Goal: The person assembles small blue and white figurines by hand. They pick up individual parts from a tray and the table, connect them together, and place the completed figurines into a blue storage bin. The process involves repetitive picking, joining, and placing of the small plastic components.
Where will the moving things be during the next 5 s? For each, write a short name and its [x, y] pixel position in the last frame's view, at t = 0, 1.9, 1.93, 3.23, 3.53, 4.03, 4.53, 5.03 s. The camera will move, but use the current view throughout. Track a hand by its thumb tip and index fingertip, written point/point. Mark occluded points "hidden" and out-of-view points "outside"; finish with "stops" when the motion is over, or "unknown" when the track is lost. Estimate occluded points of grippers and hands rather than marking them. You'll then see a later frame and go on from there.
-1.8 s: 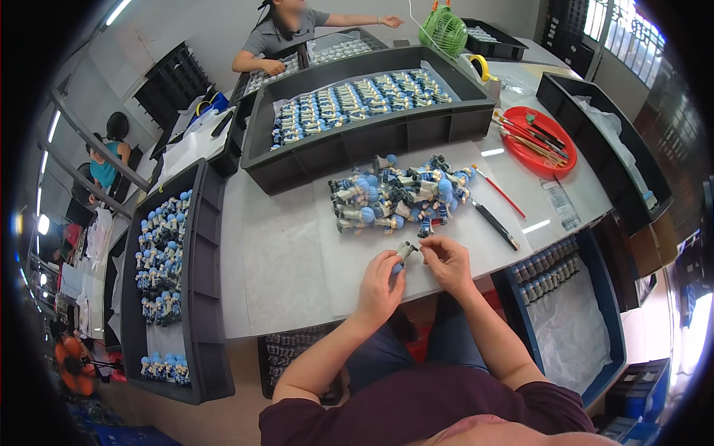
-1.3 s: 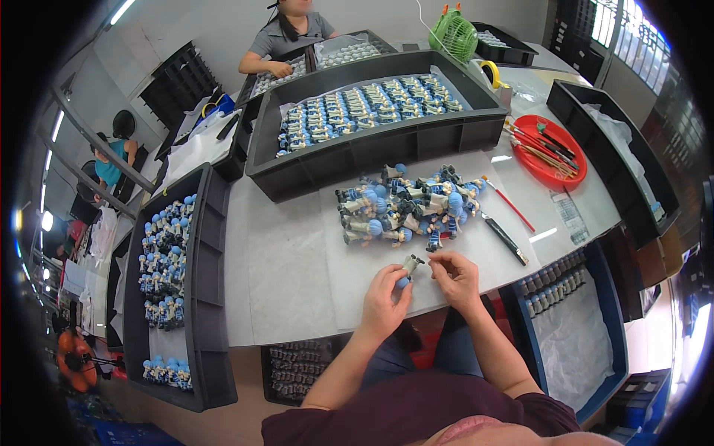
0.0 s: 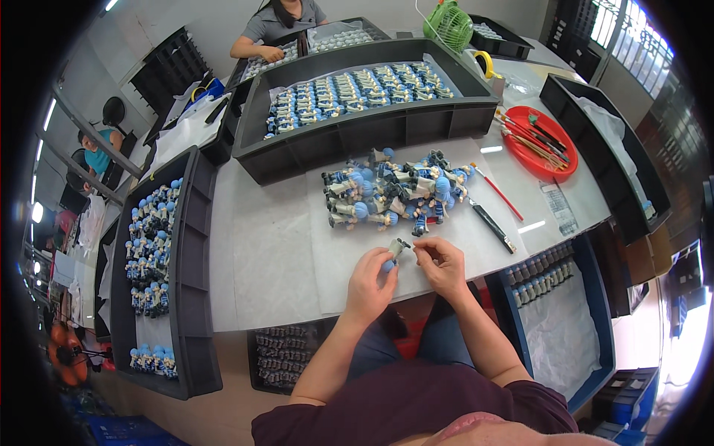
blue-haired figurine: [394, 253] [434, 262] stops
small red and grey sanding pad: hidden hidden hidden [460, 225] [461, 243] [457, 227] [473, 236] [470, 243]
left hand: [394, 268]/[391, 254] [432, 275]/[433, 262] stops
right hand: [418, 250]/[416, 244] [436, 235]/[449, 223] [435, 235]/[447, 222] [456, 234]/[451, 228] [468, 243]/[465, 235] [458, 234]/[452, 225] [478, 241]/[472, 222] [477, 245]/[474, 232]

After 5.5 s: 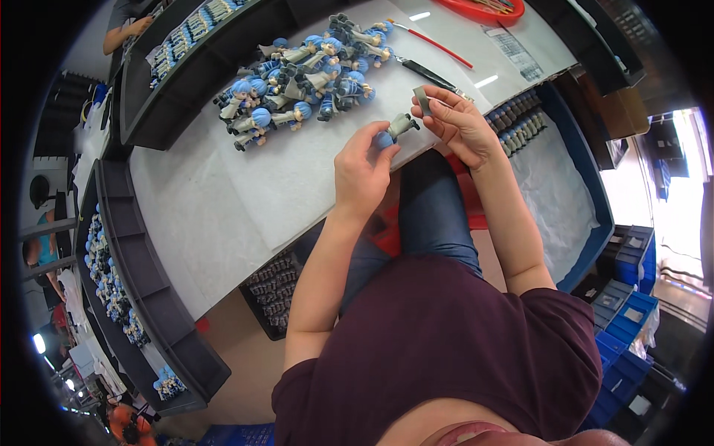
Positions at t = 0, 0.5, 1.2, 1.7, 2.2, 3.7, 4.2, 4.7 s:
blue-haired figurine: [395, 129] [395, 134] [384, 152] [390, 145] [390, 146] [388, 150] [331, 147] [308, 165]
small red and grey sanding pad: [422, 100] [437, 107] [400, 133] [406, 124] [409, 119] [427, 44] stops
left hand: [392, 146]/[383, 125] [395, 150]/[388, 133] [396, 144]/[391, 138] [396, 141]/[393, 138] [396, 140]/[392, 137] [395, 146]/[391, 143] [311, 145]/[313, 128] [289, 160]/[291, 144]
right hand: [433, 101]/[419, 90] [441, 113]/[434, 101] [402, 125]/[407, 113] [406, 120]/[415, 111] [408, 118]/[419, 112] [434, 69]/[436, 52] [355, 153]/[350, 136] [325, 181]/[319, 163]

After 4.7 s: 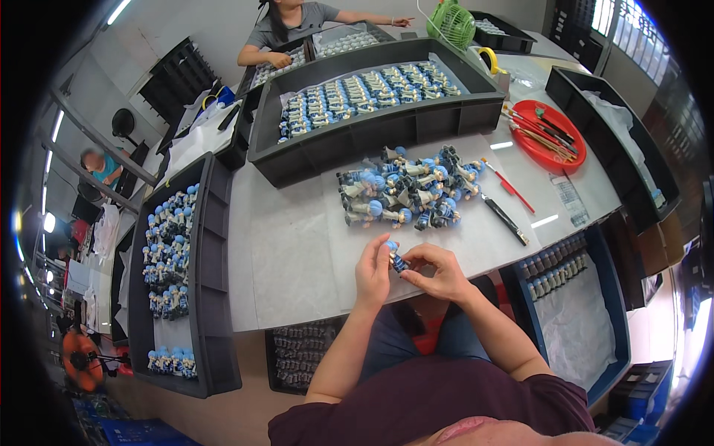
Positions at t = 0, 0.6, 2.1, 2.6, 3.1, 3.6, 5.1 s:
right hand: [405, 274]/[406, 259] [540, 121]/[543, 113] [407, 257]/[402, 253] [413, 259]/[404, 254] stops

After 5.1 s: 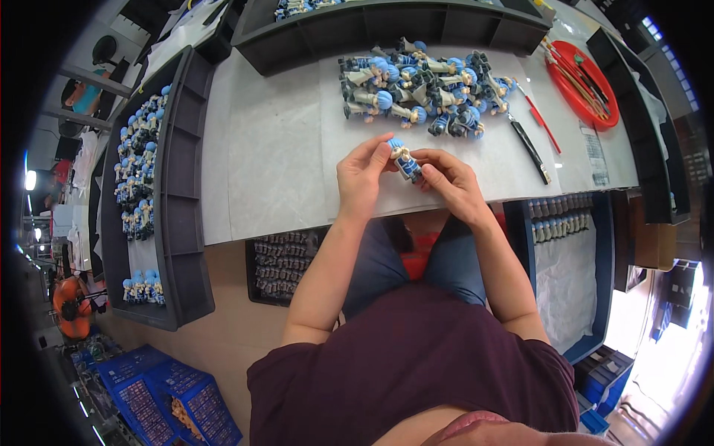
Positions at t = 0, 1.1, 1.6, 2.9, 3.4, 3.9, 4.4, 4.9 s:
left hand: [385, 144]/[391, 135] [390, 148]/[394, 138] [387, 148]/[391, 139] [385, 144]/[392, 136] [393, 146]/[394, 137] [394, 160]/[389, 125] [394, 161]/[390, 128] [382, 162]/[381, 148]
right hand: [423, 169]/[413, 156] [427, 167]/[415, 157] [424, 169]/[412, 157] [427, 166]/[414, 156] [423, 172]/[422, 149] [419, 176]/[429, 135] [417, 179]/[427, 139] [434, 194]/[448, 175]

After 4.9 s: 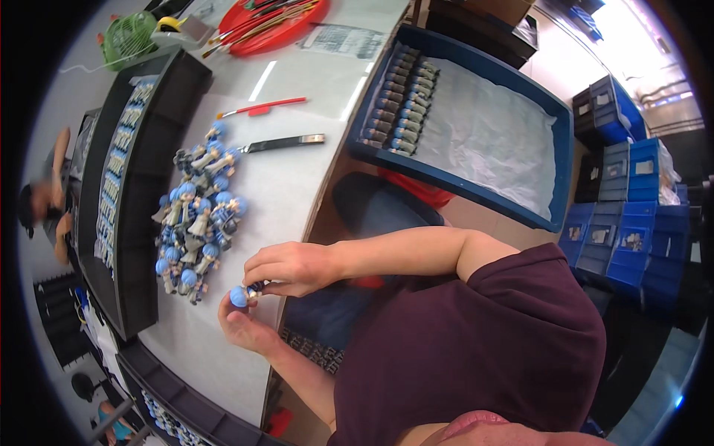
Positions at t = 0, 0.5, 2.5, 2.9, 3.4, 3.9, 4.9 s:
blue-haired figurine: [248, 293] [447, 53] hidden hidden hidden hidden hidden
left hand: [231, 312]/[229, 292] [241, 295]/[231, 286] [353, 196]/[359, 183] [354, 199]/[359, 183] [356, 203]/[358, 184] [360, 202]/[360, 189] [239, 295]/[226, 289]
right hand: [270, 286]/[251, 278] [445, 57]/[451, 56] [396, 186]/[381, 205] [397, 201]/[387, 199] [391, 212]/[388, 188] [392, 206]/[391, 191] [438, 77]/[438, 74]

